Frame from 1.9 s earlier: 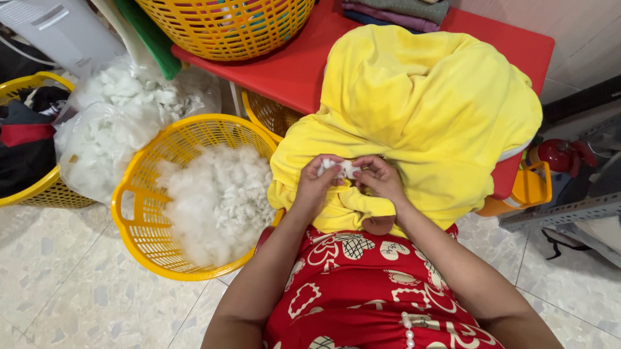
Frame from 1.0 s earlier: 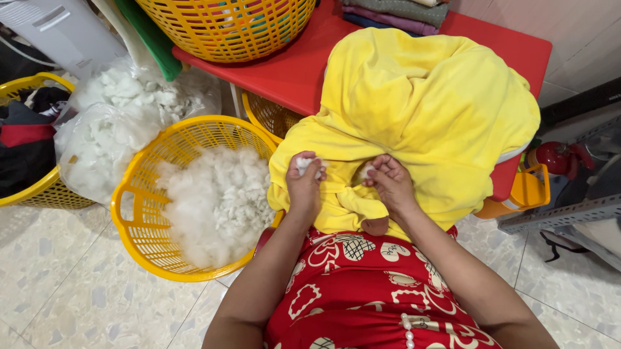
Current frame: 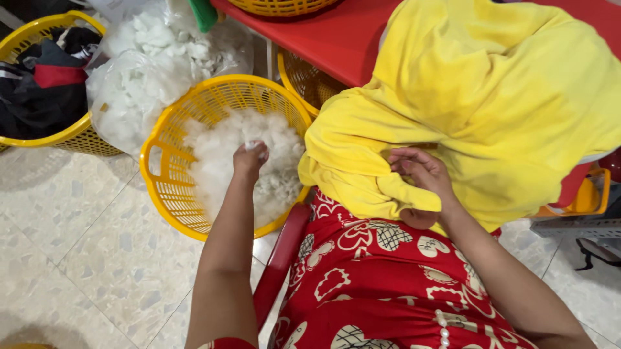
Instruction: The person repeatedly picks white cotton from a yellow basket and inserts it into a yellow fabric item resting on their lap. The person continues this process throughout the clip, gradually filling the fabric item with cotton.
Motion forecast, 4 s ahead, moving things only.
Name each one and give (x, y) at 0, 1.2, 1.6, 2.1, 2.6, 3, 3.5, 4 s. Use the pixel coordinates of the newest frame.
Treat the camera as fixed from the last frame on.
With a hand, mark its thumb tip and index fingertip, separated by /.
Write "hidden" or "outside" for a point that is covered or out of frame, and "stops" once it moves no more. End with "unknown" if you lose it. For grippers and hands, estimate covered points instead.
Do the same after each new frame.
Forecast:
white cotton clump: hidden hidden (461, 107) (442, 106) (413, 150) stops
left hand: (264, 144)/(261, 140) (420, 144)/(415, 115) (418, 105)/(419, 73) (418, 114)/(416, 78) (408, 147)/(400, 126) (399, 153)/(400, 133) (398, 145)/(398, 125) (400, 155)/(399, 132)
right hand: (404, 163)/(395, 153) (435, 163)/(450, 117) (484, 121)/(500, 86) (447, 123)/(460, 87) (413, 176)/(424, 144) (416, 165)/(429, 139) (407, 168)/(417, 144) (412, 174)/(413, 155)

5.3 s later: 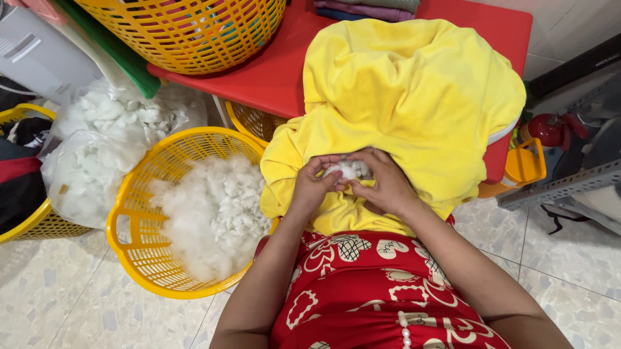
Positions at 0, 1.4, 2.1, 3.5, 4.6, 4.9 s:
white cotton clump: (347, 171) (346, 164) (345, 163) (351, 170) (355, 168) (363, 169)
left hand: (339, 173)/(339, 159) (345, 171)/(344, 171) (348, 174)/(345, 174) (341, 176)/(346, 174) (342, 176)/(341, 170) (332, 168)/(331, 163)
right hand: (352, 185)/(351, 160) (353, 181)/(357, 168) (355, 179)/(359, 168) (353, 183)/(344, 171) (349, 179)/(347, 167) (357, 175)/(358, 167)

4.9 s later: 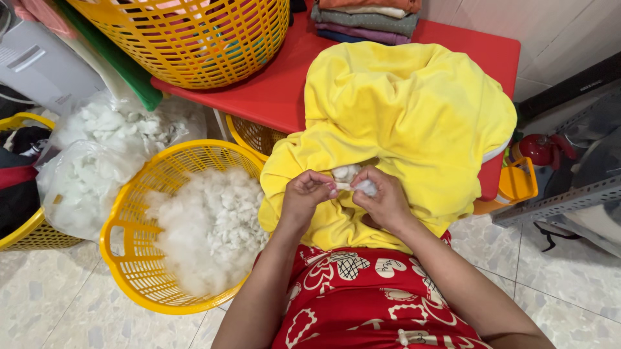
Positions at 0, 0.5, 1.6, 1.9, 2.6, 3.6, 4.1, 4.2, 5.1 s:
white cotton clump: (362, 187) (353, 182) (227, 221) hidden hidden hidden hidden hidden hidden
left hand: (331, 186)/(330, 181) (320, 175)/(332, 169) (218, 202)/(220, 202) (192, 210)/(201, 221) (326, 184)/(328, 174) (344, 177)/(340, 168) (342, 179)/(339, 171) (340, 179)/(338, 171) (338, 189)/(332, 180)
right hand: (356, 194)/(357, 186) (357, 196)/(352, 168) (343, 200)/(336, 173) (351, 195)/(347, 170) (341, 192)/(333, 163) (348, 181)/(350, 166) (348, 180)/(351, 169) (349, 180)/(353, 170) (353, 178)/(355, 172)

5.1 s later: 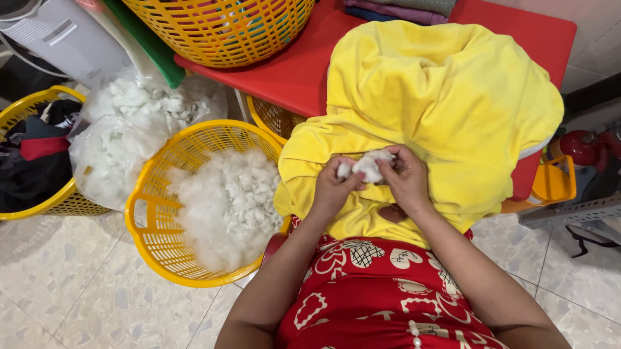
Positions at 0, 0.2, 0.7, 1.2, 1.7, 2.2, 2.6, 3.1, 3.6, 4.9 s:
white cotton wad: (370, 166) (368, 167) (382, 164) (375, 163) (383, 163) (390, 160) (396, 156) (374, 163) (394, 159) (395, 167)
small white cotton tuft: hidden hidden (320, 159) (348, 168) (336, 149) (282, 142) hidden hidden hidden hidden
left hand: (362, 172)/(356, 163) (357, 171)/(355, 166) (326, 157)/(326, 154) (369, 166)/(363, 143) (333, 149)/(335, 145) (280, 148)/(282, 145) (246, 156)/(242, 160) (363, 161)/(362, 156) (304, 145)/(301, 143) (331, 153)/(326, 154)
right hand: (378, 162)/(381, 155) (370, 175)/(375, 144) (382, 167)/(374, 149) (369, 170)/(380, 135) (391, 167)/(382, 138) (391, 159)/(385, 143) (396, 156)/(394, 137) (369, 180)/(374, 148) (392, 159)/(394, 153) (389, 173)/(390, 165)

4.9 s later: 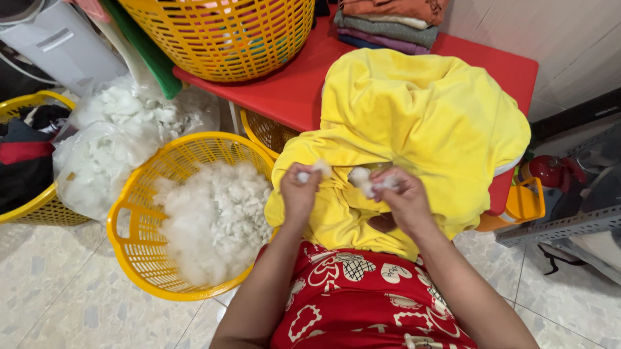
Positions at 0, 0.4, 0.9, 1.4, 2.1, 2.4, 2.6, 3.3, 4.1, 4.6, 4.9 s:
white cotton wad: (380, 184) (357, 178) (395, 165) (349, 187) (365, 179) (365, 180) (340, 177) hidden hidden hidden hidden
left hand: (319, 169)/(315, 169) (360, 186)/(361, 175) (320, 172)/(318, 171) (352, 193)/(354, 186) (223, 171)/(214, 173) (336, 184)/(337, 165) (336, 173)/(335, 165) (256, 206)/(241, 192) (355, 202)/(354, 189) (360, 195)/(353, 167) (354, 188)/(351, 176)
right hand: (375, 190)/(377, 182) (369, 186)/(370, 175) (404, 168)/(401, 166) (356, 199)/(350, 177) (370, 181)/(366, 175) (375, 179)/(370, 171) (376, 183)/(372, 162) (367, 186)/(367, 171) (371, 199)/(364, 177) (371, 178)/(365, 170) (363, 185)/(360, 174)

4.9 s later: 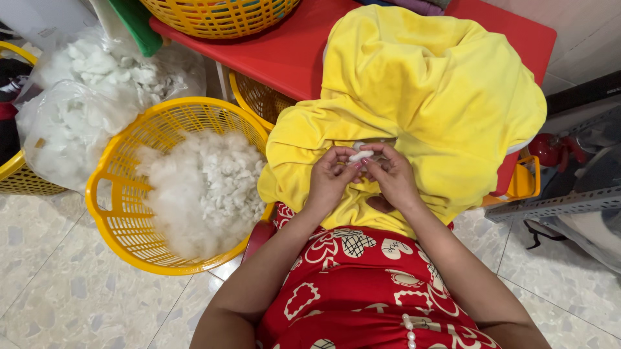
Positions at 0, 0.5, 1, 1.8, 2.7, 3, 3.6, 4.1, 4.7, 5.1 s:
white cotton tuft: (360, 158) (361, 161) (360, 155) (363, 158) (358, 157) (321, 154) hidden hidden hidden hidden
left hand: (358, 166)/(356, 153) (350, 159)/(351, 154) (328, 151)/(330, 146) (369, 175)/(364, 164) (359, 160)/(361, 154) (319, 154)/(319, 148) (208, 169)/(200, 165) (339, 167)/(341, 153) (353, 178)/(345, 146) (352, 175)/(345, 142)
right hand: (367, 163)/(364, 151) (372, 160)/(369, 152) (385, 153)/(382, 146) (373, 157)/(374, 150) (365, 168)/(363, 156) (327, 166)/(323, 147) (242, 156)/(234, 144) (364, 172)/(365, 168) (363, 163)/(364, 154) (385, 149)/(383, 146)

